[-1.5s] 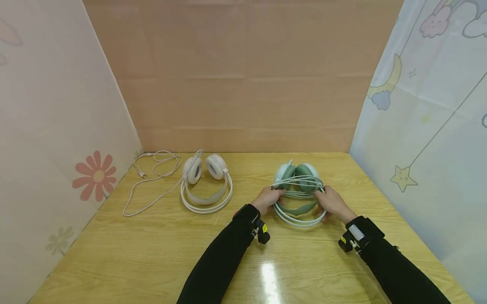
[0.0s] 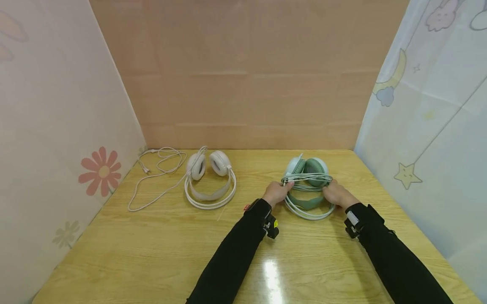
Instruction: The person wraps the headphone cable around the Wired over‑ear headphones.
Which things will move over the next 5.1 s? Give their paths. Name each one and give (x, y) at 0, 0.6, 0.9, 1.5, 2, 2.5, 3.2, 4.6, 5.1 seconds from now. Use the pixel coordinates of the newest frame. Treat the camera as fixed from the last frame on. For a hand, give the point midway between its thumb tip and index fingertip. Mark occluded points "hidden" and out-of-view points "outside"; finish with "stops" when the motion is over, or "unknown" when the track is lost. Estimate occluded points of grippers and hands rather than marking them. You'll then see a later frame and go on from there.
white headphones with cable: (210, 178) (210, 178) (210, 178) (210, 178) (210, 178) (210, 178) (209, 178) (225, 172) (230, 167)
left hand: (294, 189) (295, 189) (296, 187) (294, 191) (267, 189) (241, 179) (241, 187) (245, 192) (237, 188)

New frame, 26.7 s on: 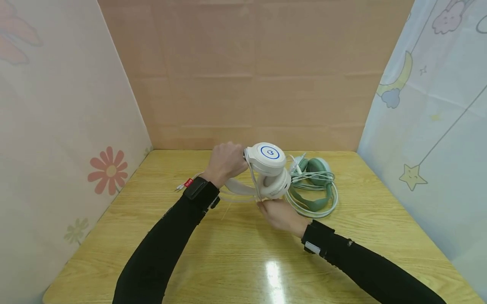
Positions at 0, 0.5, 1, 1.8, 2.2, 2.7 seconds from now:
right hand: (267, 212) (264, 219) (263, 220) (268, 208) (270, 208) (275, 201)

